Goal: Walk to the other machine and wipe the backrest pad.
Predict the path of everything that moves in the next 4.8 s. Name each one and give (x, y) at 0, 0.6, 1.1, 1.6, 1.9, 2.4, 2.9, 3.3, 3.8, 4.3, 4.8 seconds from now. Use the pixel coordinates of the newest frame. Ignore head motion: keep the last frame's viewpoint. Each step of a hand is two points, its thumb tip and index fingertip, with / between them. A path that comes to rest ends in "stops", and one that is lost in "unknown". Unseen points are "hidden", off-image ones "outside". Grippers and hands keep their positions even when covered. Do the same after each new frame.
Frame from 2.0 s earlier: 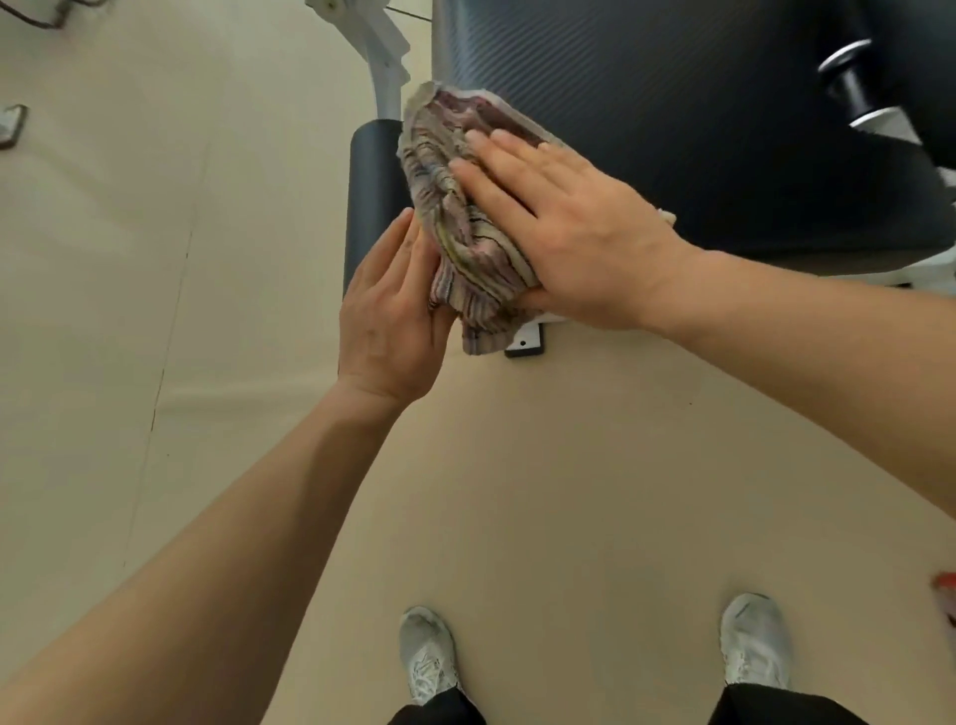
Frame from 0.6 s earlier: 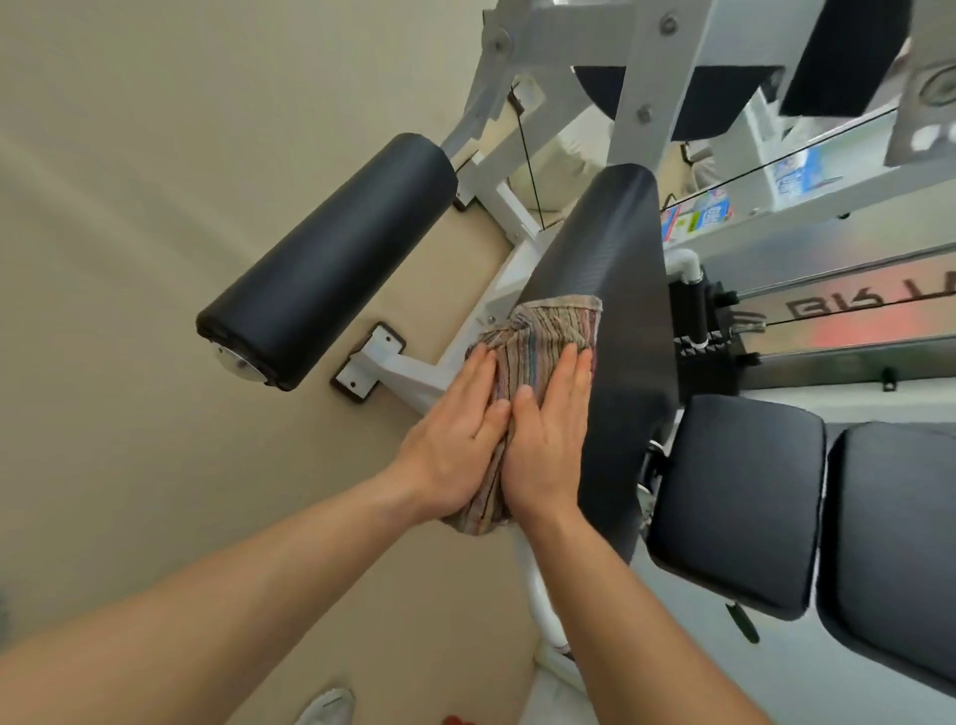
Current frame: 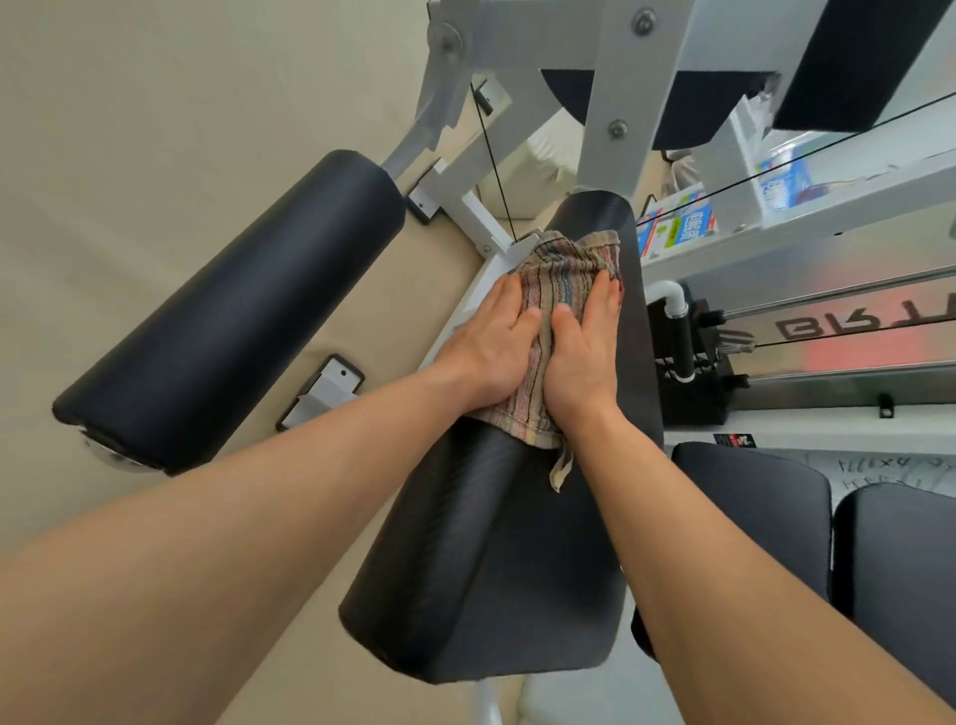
striped cloth rag: (547, 332) (553, 295) (460, 502) (557, 268) (557, 248) (471, 470) (455, 574) (484, 610) (527, 659) (564, 614) (603, 515)
left hand: (539, 300)/(518, 267) (535, 288)/(524, 260) (429, 513)/(426, 441) (541, 251)/(534, 234) (551, 233)/(553, 219) (454, 482)/(449, 414) (409, 664)/(445, 564) (487, 692)/(537, 612) outside/(555, 675) (572, 634)/(590, 581) (623, 518)/(637, 478)
right hand: (563, 302)/(606, 270) (566, 271)/(605, 240) (464, 507)/(523, 439) (562, 243)/(602, 209) (569, 223)/(597, 188) (478, 457)/(539, 389) (455, 624)/(508, 532) (505, 667)/(530, 586) (530, 715)/(562, 633) (574, 652)/(590, 610) (616, 527)/(637, 516)

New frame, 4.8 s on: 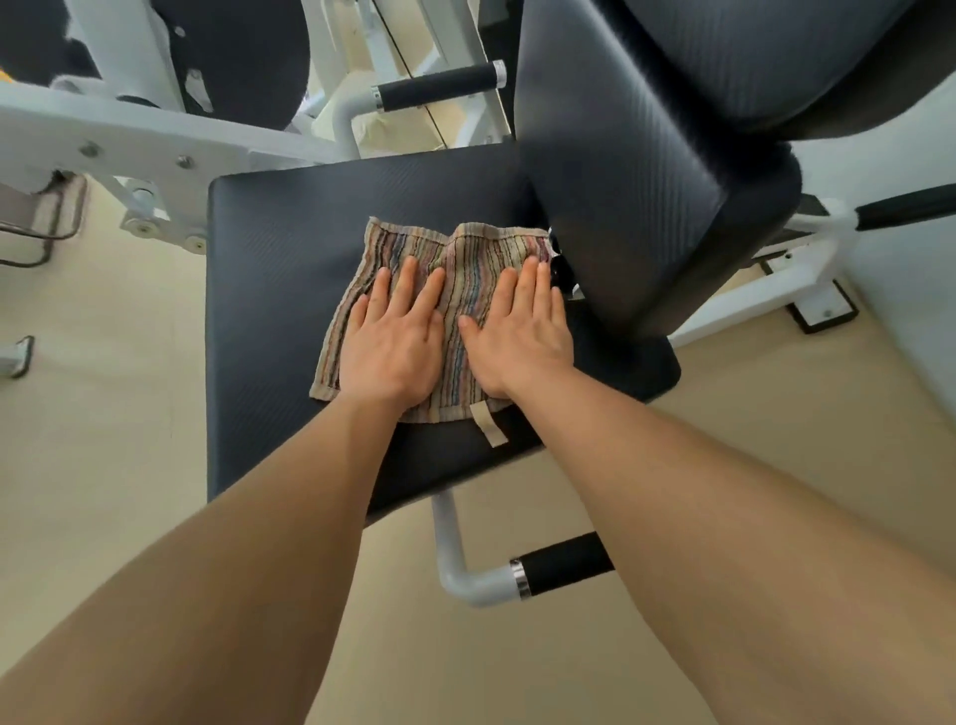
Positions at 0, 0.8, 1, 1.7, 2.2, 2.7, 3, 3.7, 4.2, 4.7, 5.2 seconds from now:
striped cloth rag: (445, 320) (421, 198) (422, 198) (282, 212) (253, 217) (288, 216) (266, 226) (332, 202) (332, 203) (362, 201) (473, 182)
left hand: (440, 307)/(435, 262) (423, 162)/(414, 148) (417, 144)/(416, 169) (248, 171)/(252, 184) (231, 190)/(239, 193) (268, 164)/(275, 191) (254, 187)/(261, 200) (324, 174)/(326, 182) (322, 168)/(325, 184) (350, 161)/(356, 179) (500, 132)/(488, 169)
right hand: (466, 311)/(516, 262) (435, 161)/(464, 143) (433, 141)/(456, 173) (273, 183)/(275, 183) (238, 181)/(259, 192) (291, 175)/(313, 181) (252, 176)/(266, 191) (346, 177)/(370, 171) (350, 189)/(367, 179) (390, 176)/(392, 185) (504, 153)/(514, 162)

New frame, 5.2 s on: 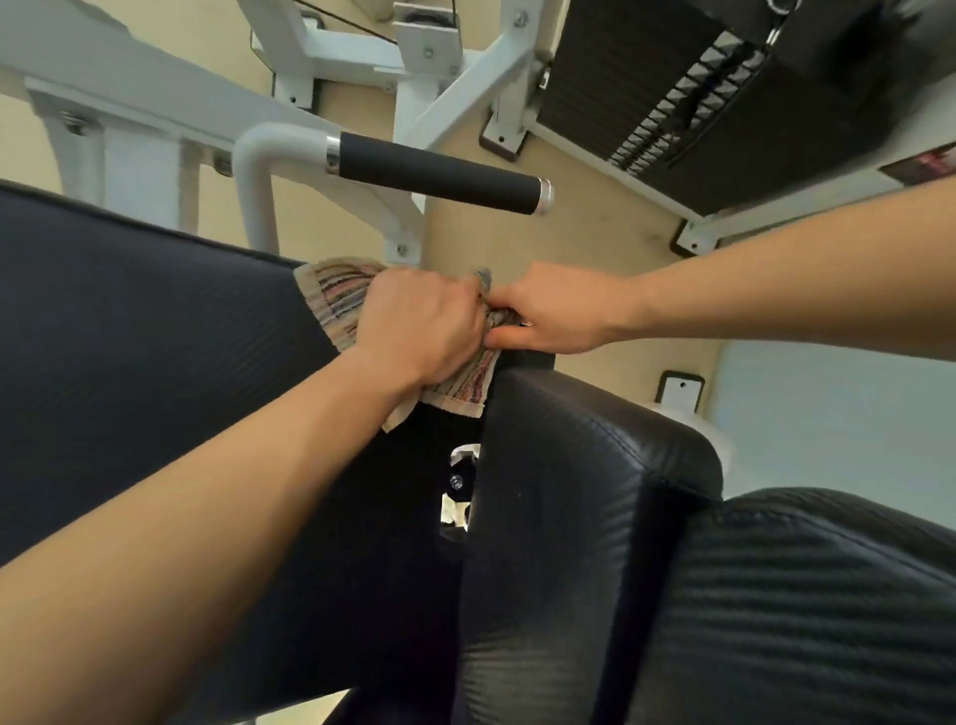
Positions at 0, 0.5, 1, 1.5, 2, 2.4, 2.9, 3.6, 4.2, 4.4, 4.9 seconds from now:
striped cloth rag: (426, 338) (421, 335) (490, 353) (494, 345) (424, 333) (249, 317) (58, 250) (348, 320) (309, 510) (324, 614) outside
left hand: (491, 305)/(456, 309) (466, 295)/(437, 295) (563, 336)/(546, 338) (524, 311)/(499, 323) (445, 287)/(409, 297) (210, 232)/(225, 236) outside/(10, 180) (306, 291)/(310, 263) (262, 518)/(242, 461) (292, 610)/(282, 529) outside
right hand: (480, 336)/(491, 322) (447, 317)/(444, 323) (541, 369)/(533, 388) (530, 314)/(512, 344) (436, 283)/(416, 327) (224, 277)/(250, 285) (77, 241)/(92, 224) (374, 325)/(376, 285) (344, 511)/(362, 461) (344, 611)/(344, 511) outside/(372, 704)

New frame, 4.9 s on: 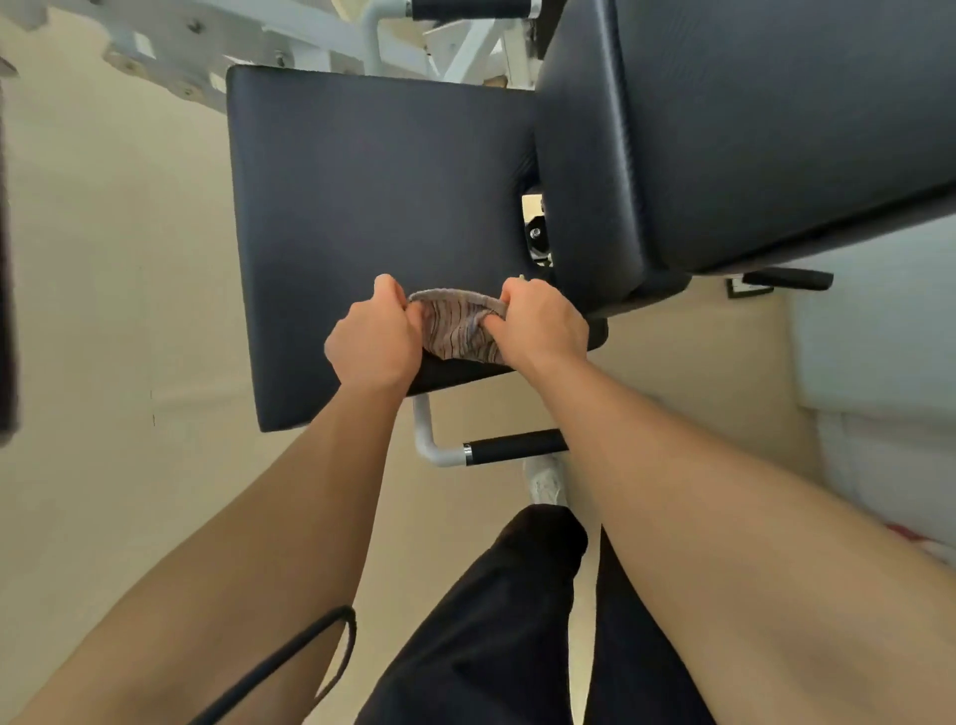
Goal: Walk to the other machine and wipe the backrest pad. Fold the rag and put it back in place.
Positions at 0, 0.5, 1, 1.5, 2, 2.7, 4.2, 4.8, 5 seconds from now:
striped cloth rag: (456, 326) (512, 445) outside outside outside outside outside outside outside
left hand: (410, 295)/(395, 305) (421, 431)/(410, 443) (367, 716)/(371, 722) outside outside outside outside outside outside
right hand: (486, 312)/(503, 305) (551, 471)/(588, 480) outside outside outside outside outside outside outside

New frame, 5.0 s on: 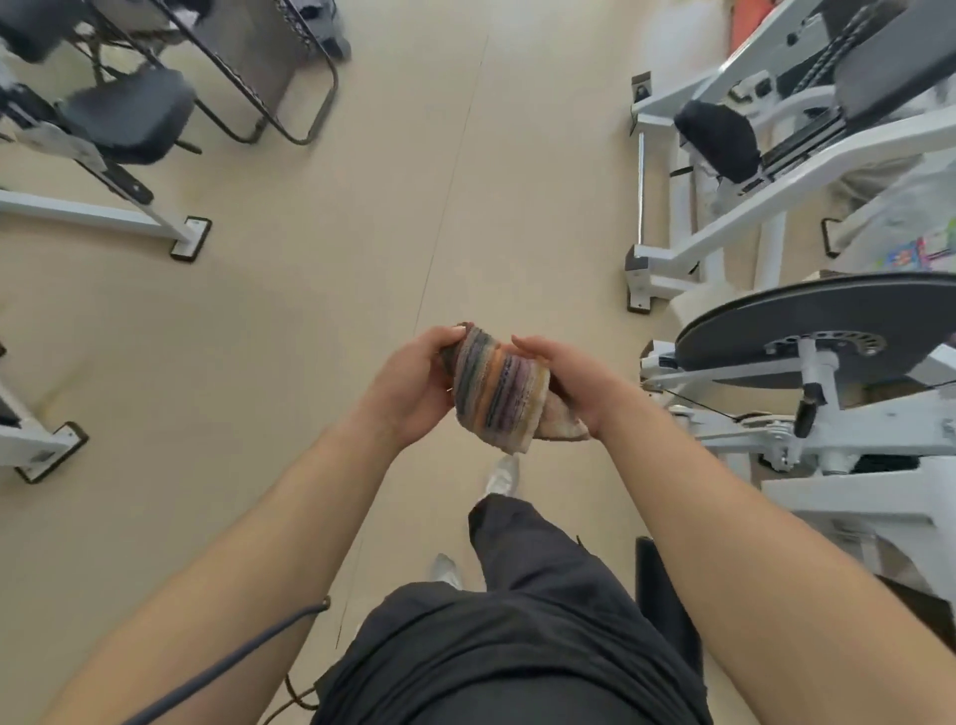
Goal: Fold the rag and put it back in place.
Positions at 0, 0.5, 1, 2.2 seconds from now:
striped cloth rag: (500, 389) (565, 197) (697, 124) (729, 287)
left hand: (468, 335)/(483, 349) (557, 152)/(549, 166) (701, 85)/(703, 104) (732, 280)/(731, 283)
right hand: (504, 346)/(482, 368) (581, 205)/(582, 211) (722, 125)/(713, 138) (734, 296)/(735, 292)

